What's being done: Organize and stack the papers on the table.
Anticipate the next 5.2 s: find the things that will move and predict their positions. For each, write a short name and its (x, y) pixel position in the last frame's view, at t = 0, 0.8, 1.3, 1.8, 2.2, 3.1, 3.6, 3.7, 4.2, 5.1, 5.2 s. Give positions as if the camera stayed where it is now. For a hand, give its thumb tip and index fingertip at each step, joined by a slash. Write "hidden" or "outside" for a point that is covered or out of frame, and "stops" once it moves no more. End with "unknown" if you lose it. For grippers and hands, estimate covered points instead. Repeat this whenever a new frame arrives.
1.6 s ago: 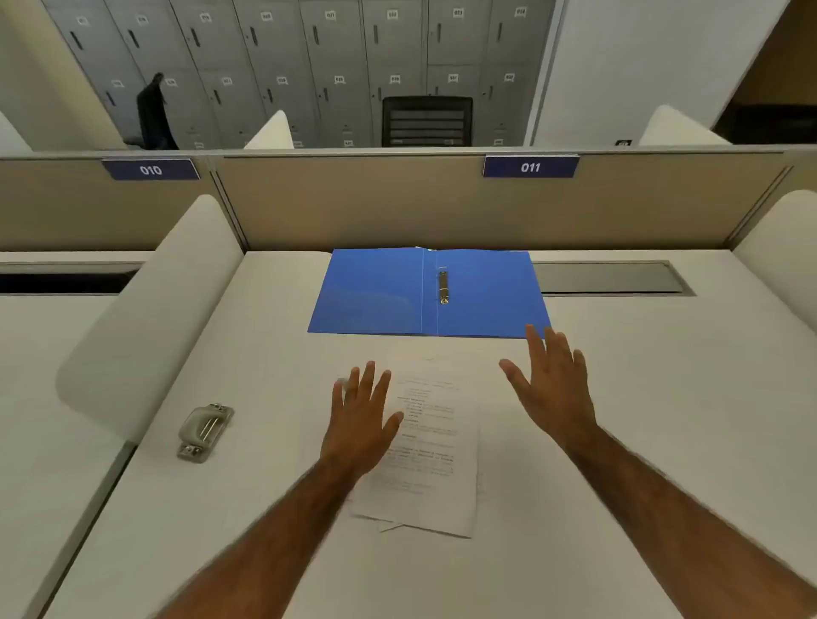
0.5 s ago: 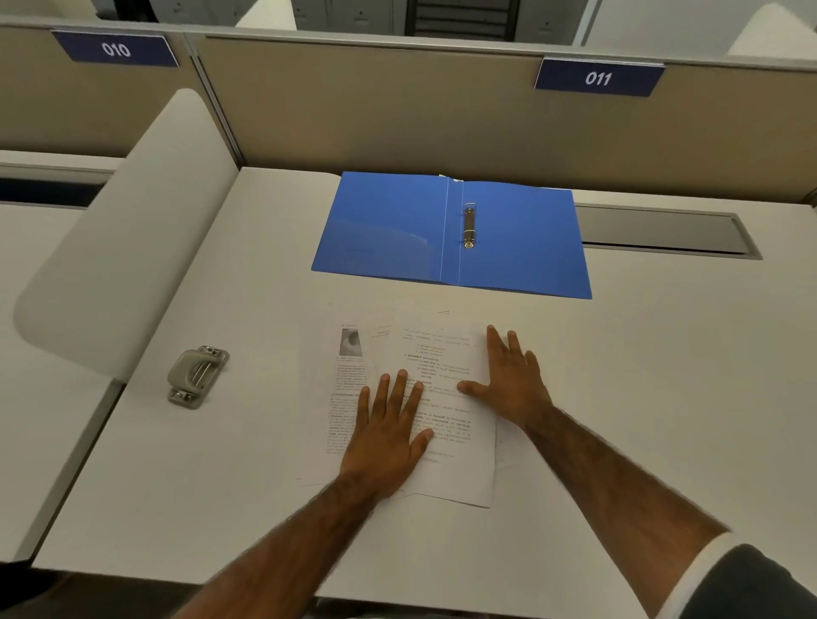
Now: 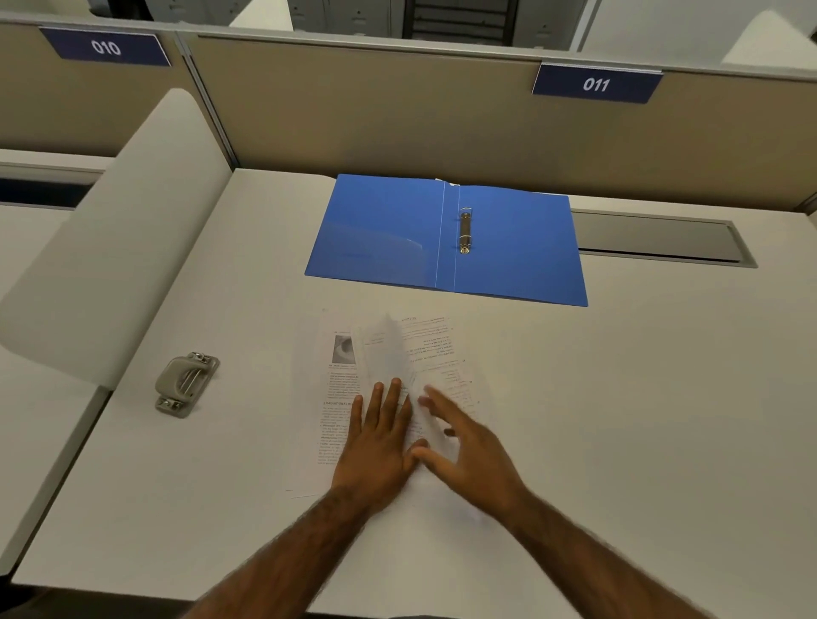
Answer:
stack of printed white papers: (415, 415) (414, 408) (423, 405) (451, 380) (477, 370) (441, 398) (378, 407) (380, 408) (377, 405) (383, 403) (401, 381)
left hand: (426, 438)/(411, 388) (416, 433)/(396, 385) (417, 432)/(397, 386) (406, 366)/(406, 351) (437, 360)/(432, 339) (397, 357)/(394, 352) (343, 373)/(331, 360) (343, 375)/(327, 359) (346, 375)/(323, 352) (351, 373)/(327, 350) (361, 361)/(338, 339)
right hand: (411, 449)/(426, 387) (434, 356)/(444, 326) (467, 374)/(461, 377) (498, 401)/(494, 381) (507, 381)/(514, 350) (480, 384)/(478, 373) (416, 374)/(419, 385) (420, 371)/(433, 397) (400, 401)/(421, 354) (423, 409)/(414, 386) (441, 393)/(439, 372)

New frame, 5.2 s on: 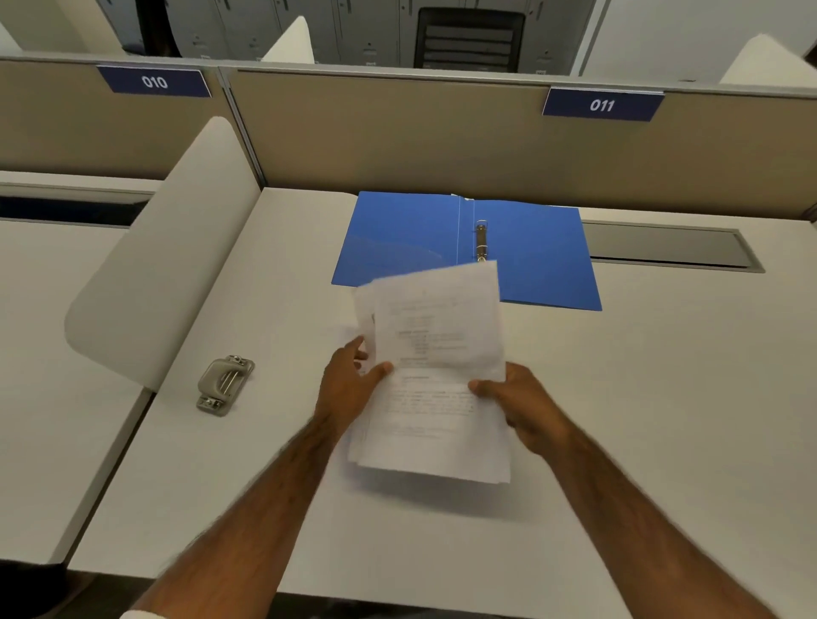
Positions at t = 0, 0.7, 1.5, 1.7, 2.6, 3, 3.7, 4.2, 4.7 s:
stack of printed white papers: (430, 376) (488, 339) (539, 323) (562, 326) (581, 372) (492, 444) (493, 398) (501, 370) (492, 362)
left hand: (390, 360)/(367, 341) (455, 328)/(451, 317) (397, 404)/(434, 378) (415, 417)/(436, 379) (457, 446)/(418, 398) (401, 406)/(400, 417) (453, 381)/(461, 367) (472, 355)/(466, 339) (456, 360)/(457, 351)
right hand: (468, 387)/(465, 369) (527, 345)/(529, 329) (573, 338)/(579, 321) (589, 344)/(597, 324) (612, 391)/(621, 370) (537, 441)/(531, 422) (536, 398)/(534, 376) (548, 373)/(547, 347) (535, 372)/(540, 364)

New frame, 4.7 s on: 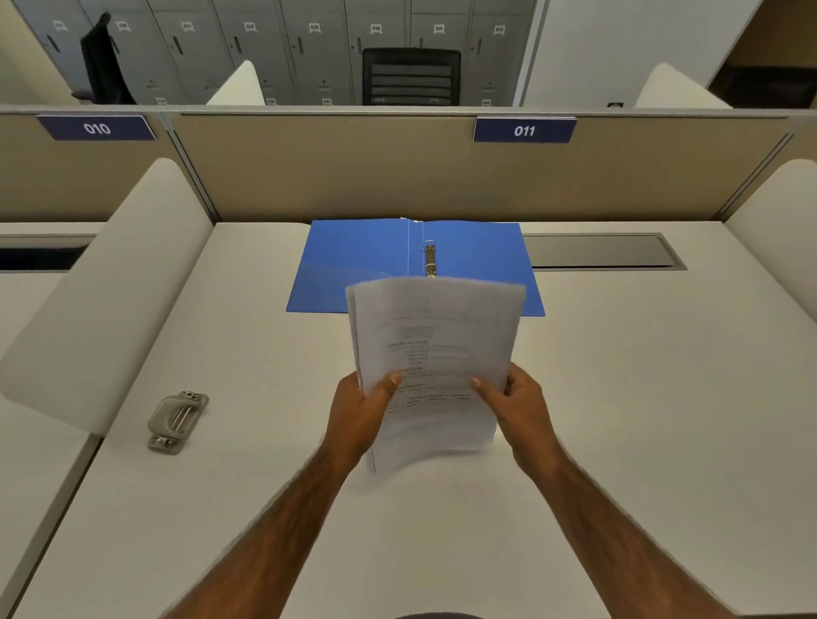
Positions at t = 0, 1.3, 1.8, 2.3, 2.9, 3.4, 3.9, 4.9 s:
stack of printed white papers: (434, 373) (433, 431) (457, 424) (454, 427) (513, 383) (519, 388) (489, 411) (416, 421)
left hand: (399, 373)/(400, 365) (367, 404)/(367, 403) (395, 399)/(358, 387) (382, 398)/(361, 391) (312, 310)/(317, 319) (460, 414)/(465, 399) (360, 386)/(370, 370) (396, 436)/(370, 399)
right hand: (475, 378)/(479, 370) (494, 413)/(499, 421) (535, 413)/(533, 416) (537, 419)/(534, 422) (598, 375)/(593, 372) (619, 379)/(614, 375) (582, 406)/(579, 403) (447, 386)/(447, 396)

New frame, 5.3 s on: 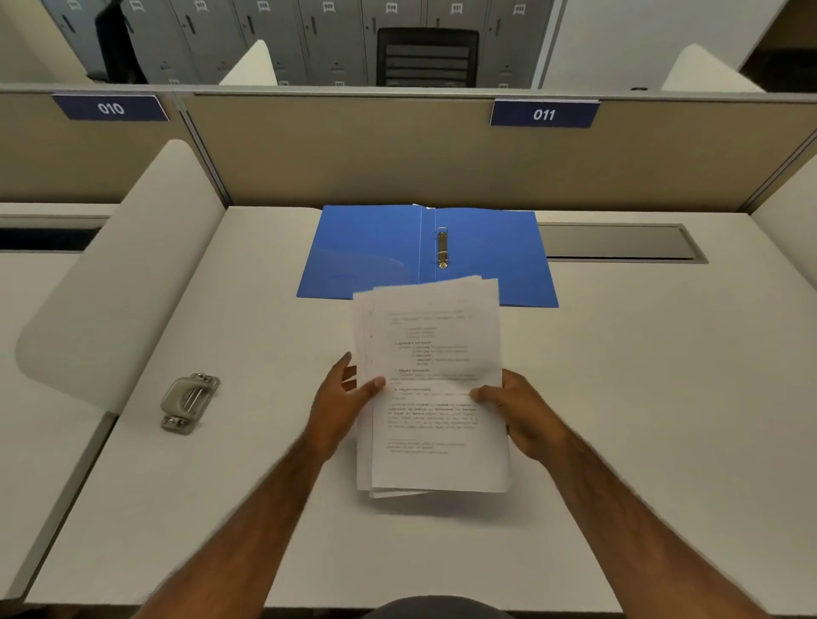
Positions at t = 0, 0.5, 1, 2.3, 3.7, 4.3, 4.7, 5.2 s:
stack of printed white papers: (431, 389) (452, 327) (458, 353) (450, 341) (464, 350) (456, 378) (458, 363) (437, 400)
left hand: (386, 379)/(363, 358) (417, 332)/(412, 316) (420, 338)/(413, 317) (384, 343)/(381, 320) (382, 331)/(394, 327) (388, 380)/(390, 365) (388, 370)/(385, 354) (383, 362)/(386, 370)
right hand: (473, 397)/(462, 376) (485, 350)/(492, 323) (503, 347)/(510, 310) (503, 366)/(509, 342) (551, 374)/(544, 352) (524, 399)/(525, 382) (521, 394)/(530, 370) (553, 379)/(572, 333)

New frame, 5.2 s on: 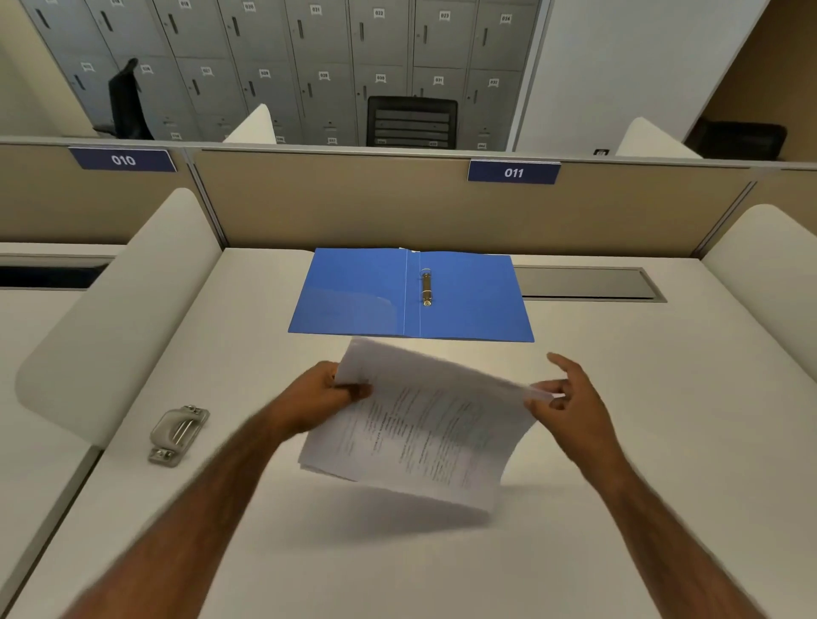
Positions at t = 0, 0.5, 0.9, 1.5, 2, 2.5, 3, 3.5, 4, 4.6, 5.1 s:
stack of printed white papers: (421, 424) (447, 460) (449, 430) (436, 394) (434, 399) (433, 394) (417, 358) (433, 456) (434, 414) (427, 408) (417, 441)
left hand: (371, 388)/(374, 395) (400, 359)/(403, 361) (398, 393)/(408, 383) (397, 391)/(403, 380) (399, 387)/(403, 379) (392, 375)/(400, 369) (379, 350)/(374, 332) (361, 422)/(371, 422) (368, 406)/(370, 402) (374, 404)/(372, 395) (387, 393)/(382, 394)
right hand: (527, 403)/(542, 361) (480, 404)/(473, 407) (492, 395)/(483, 391) (470, 410)/(461, 394) (469, 409)/(461, 392) (470, 400)/(466, 387) (475, 414)/(477, 384) (498, 443)/(490, 437) (494, 432)/(489, 414) (486, 424)/(487, 405) (488, 397)/(487, 377)

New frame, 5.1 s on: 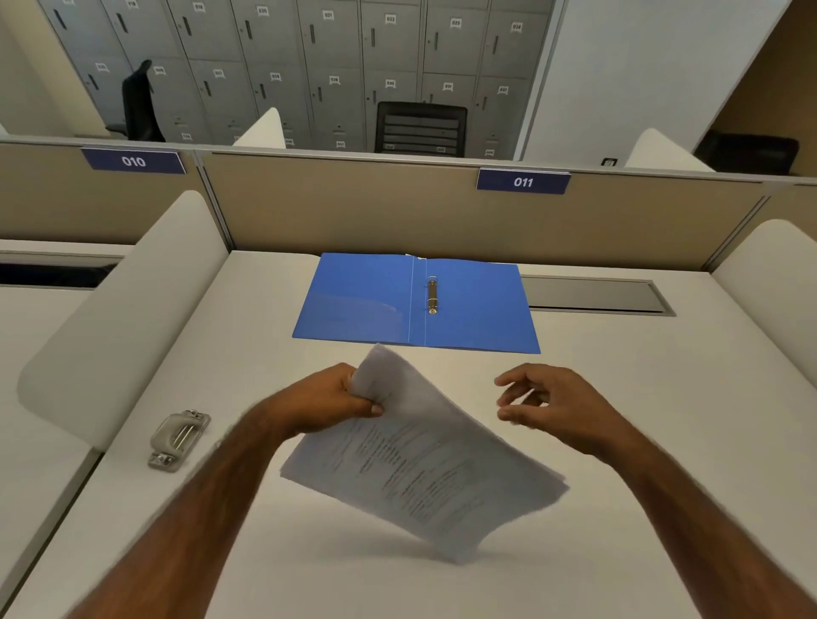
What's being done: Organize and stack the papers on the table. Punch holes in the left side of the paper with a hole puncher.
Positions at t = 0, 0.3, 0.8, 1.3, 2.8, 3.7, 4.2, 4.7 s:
stack of printed white papers: (421, 457) (412, 476) (416, 452) (449, 442) (465, 467) stops
grey metal hole puncher: (179, 439) (179, 439) (179, 439) (182, 435) (384, 448) stops
left hand: (391, 407)/(387, 407) (389, 410)/(380, 408) (335, 363)/(331, 364) (186, 427)/(175, 433) (374, 434)/(372, 437) (366, 433)/(364, 442) stops
right hand: (495, 413)/(493, 392) (452, 421)/(451, 418) (460, 412)/(461, 420) (489, 425)/(490, 431) (507, 459)/(507, 467) (505, 455)/(503, 461) stops

